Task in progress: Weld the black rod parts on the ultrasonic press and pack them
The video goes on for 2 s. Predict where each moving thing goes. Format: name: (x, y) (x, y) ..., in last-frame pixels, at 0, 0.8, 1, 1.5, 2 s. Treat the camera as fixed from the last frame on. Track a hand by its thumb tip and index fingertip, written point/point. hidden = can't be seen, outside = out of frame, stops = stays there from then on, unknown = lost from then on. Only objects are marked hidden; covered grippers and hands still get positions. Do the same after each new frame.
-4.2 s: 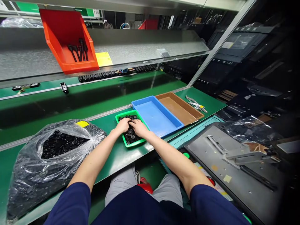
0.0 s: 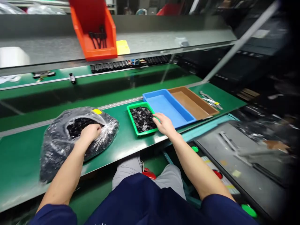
left hand: (103, 129)/(102, 131) (152, 134)/(149, 119) (157, 126)/(150, 116) (149, 120)/(142, 113) (153, 119)/(146, 114)
right hand: (155, 118)/(152, 116) (181, 138)/(179, 132) (170, 128)/(169, 121) (164, 130)/(163, 124) (182, 116)/(180, 113)

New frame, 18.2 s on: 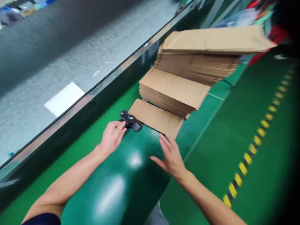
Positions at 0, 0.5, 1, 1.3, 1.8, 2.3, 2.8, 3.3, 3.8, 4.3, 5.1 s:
black plastic clamp assembly: (130, 121) outside hidden outside outside outside outside outside outside outside (142, 189)
right hand: (155, 155)/(160, 140) outside unknown

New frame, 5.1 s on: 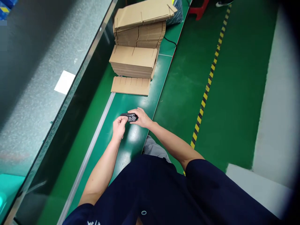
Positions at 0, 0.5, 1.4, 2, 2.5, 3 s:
black plastic clamp assembly: (131, 117) (129, 117) (130, 114) (110, 112) (72, 101) hidden
left hand: (127, 117)/(128, 118) (128, 118)/(127, 117) (127, 116)/(127, 114) (112, 111)/(108, 111) (75, 100)/(70, 102) unknown
right hand: (129, 123)/(128, 113) (128, 123)/(127, 113) (128, 120)/(128, 111) (116, 117)/(117, 107) (141, 113)/(141, 107) (141, 113)/(142, 107)

